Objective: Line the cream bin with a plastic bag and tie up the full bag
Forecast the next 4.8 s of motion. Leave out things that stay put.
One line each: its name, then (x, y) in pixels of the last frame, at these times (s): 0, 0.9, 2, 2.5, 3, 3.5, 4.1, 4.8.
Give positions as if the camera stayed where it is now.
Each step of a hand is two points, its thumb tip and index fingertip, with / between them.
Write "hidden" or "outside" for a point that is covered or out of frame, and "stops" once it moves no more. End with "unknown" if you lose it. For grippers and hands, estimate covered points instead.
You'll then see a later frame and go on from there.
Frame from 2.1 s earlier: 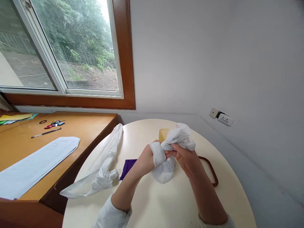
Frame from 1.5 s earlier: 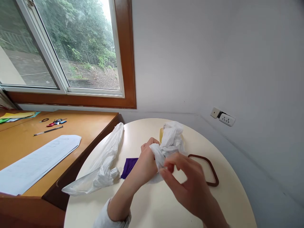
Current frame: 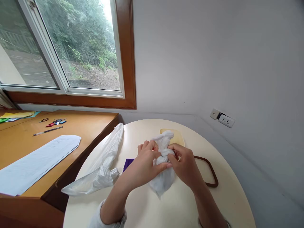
small filled white plastic bag: (162, 166) (150, 178) (151, 179) (152, 167) (152, 168) (147, 173) hidden (193, 130)
left hand: (170, 163)/(158, 169) (158, 168)/(148, 179) (143, 149)/(138, 161) (143, 156)/(139, 154) (148, 150)/(142, 146) (139, 141)/(136, 139) (138, 135)/(142, 131) (160, 151)/(161, 138)
right hand: (172, 154)/(170, 157) (173, 157)/(174, 164) (168, 157)/(163, 158) (168, 148)/(169, 155) (154, 169)/(156, 150) (150, 169)/(148, 149) (203, 142)/(203, 146) (186, 130)/(185, 129)

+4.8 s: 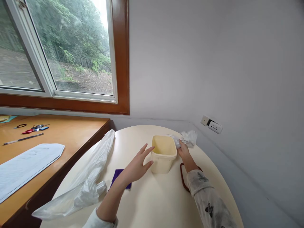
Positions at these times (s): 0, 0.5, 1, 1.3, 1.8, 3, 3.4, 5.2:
small filled white plastic bag: (184, 139) (170, 148) stops
cream plastic bin: (163, 153) (163, 154) (161, 158) (161, 158) (161, 158) (157, 166) (155, 188) (161, 191)
purple cloth: (120, 178) (120, 178) (120, 178) (120, 178) (126, 200) (175, 162) (145, 200) (149, 208)
left hand: (153, 161)/(154, 147) (157, 159)/(156, 157) (135, 152)/(135, 155) (108, 164)/(102, 177) (111, 174)/(106, 186) (155, 189)/(149, 173) (144, 213)/(142, 199) (155, 211)/(154, 199)
right hand: (178, 137)/(177, 136) (177, 143)/(178, 143) (190, 162)/(189, 161) (126, 200)/(120, 193) (132, 197)/(127, 199) (179, 154)/(174, 148) (157, 176)/(152, 183) (150, 212)/(149, 214)

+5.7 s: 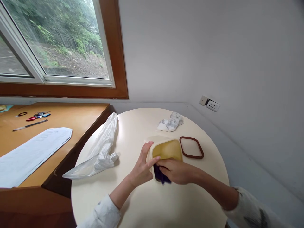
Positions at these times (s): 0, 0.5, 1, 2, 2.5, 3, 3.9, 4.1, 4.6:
cream plastic bin: (165, 156) (168, 154) (168, 146) (159, 151) (160, 149) (159, 145) (157, 148) (157, 148) (156, 144)
purple cloth: (161, 175) (162, 168) (164, 162) (151, 156) (158, 167) (154, 157) (151, 152) (151, 147) (159, 162)
left hand: (157, 167)/(162, 157) (156, 160)/(167, 151) (160, 161)/(155, 137) (154, 158)/(148, 142) (155, 157)/(149, 139) (153, 159)/(143, 137) (157, 164)/(148, 143) (157, 163)/(149, 142) (152, 161)/(146, 132)

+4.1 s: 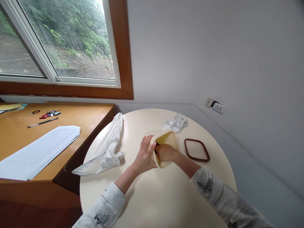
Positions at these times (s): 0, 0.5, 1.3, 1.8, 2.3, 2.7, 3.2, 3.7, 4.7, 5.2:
cream plastic bin: (163, 148) (163, 144) (157, 143) (163, 148) (162, 143) (162, 143) (161, 146) (160, 142) (158, 148) (156, 138)
purple cloth: (157, 148) (165, 162) (154, 156) (157, 145) (167, 155) (192, 144) (152, 130) (157, 162) (179, 145) (189, 161)
left hand: (163, 164)/(156, 142) (157, 161)/(153, 132) (156, 157)/(143, 137) (159, 161)/(155, 140) (155, 159)/(150, 133) (160, 160)/(150, 134) (160, 162)/(153, 136) (159, 160)/(147, 134) (157, 163)/(147, 135) (153, 148)/(140, 129)
right hand: (158, 158)/(156, 154) (174, 164)/(159, 158) (156, 160)/(154, 165) (157, 160)/(154, 154) (172, 152)/(170, 159) (195, 141)/(189, 144) (157, 132)/(152, 129) (166, 166)/(155, 167) (186, 144)/(178, 140) (192, 159)/(189, 158)

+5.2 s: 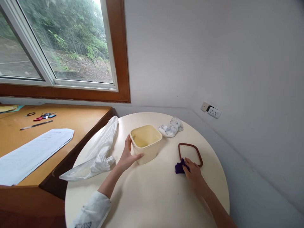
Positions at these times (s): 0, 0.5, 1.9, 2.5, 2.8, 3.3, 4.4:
cream plastic bin: (146, 143) (140, 135) stops
purple cloth: (181, 167) (182, 171) (170, 146) (145, 156) (141, 161) (142, 179) (156, 158)
brown square bin rim: (190, 155) (187, 163) (154, 165) (154, 171) (152, 170) (153, 169) (150, 174)
left hand: (144, 153)/(131, 133) (130, 163)/(126, 155) (149, 157)/(150, 149) (143, 149)/(150, 150) (141, 150)/(148, 152) (149, 158)/(150, 151) (145, 156)/(148, 153)
right hand: (183, 165)/(181, 163) (183, 170)/(180, 167) (169, 149)/(167, 145) (145, 158)/(143, 150) (140, 164)/(136, 156) (148, 185)/(138, 177) (158, 161)/(153, 154)

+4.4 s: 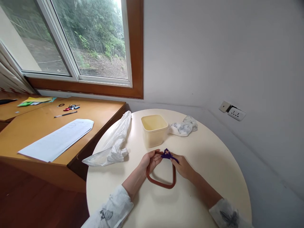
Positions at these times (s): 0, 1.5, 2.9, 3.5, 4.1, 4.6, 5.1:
cream plastic bin: (155, 130) (155, 130) (155, 130) (155, 130) (149, 131) (148, 133) (151, 135)
purple cloth: (168, 155) (198, 161) (204, 160) stops
brown square bin rim: (161, 170) (159, 162) (159, 122) (171, 124) (169, 131) (169, 122) (192, 134)
left hand: (157, 152)/(160, 150) (149, 144)/(153, 143) (144, 144)/(147, 149) (147, 144)/(142, 137) (142, 141)/(137, 134) (141, 143)/(138, 137) (138, 143)/(135, 137)
right hand: (170, 158)/(165, 151) (199, 153)/(196, 153) (173, 129)/(172, 134) (175, 124)/(174, 130) (173, 129)/(168, 135) (165, 127)/(161, 131) (197, 137)/(194, 143)

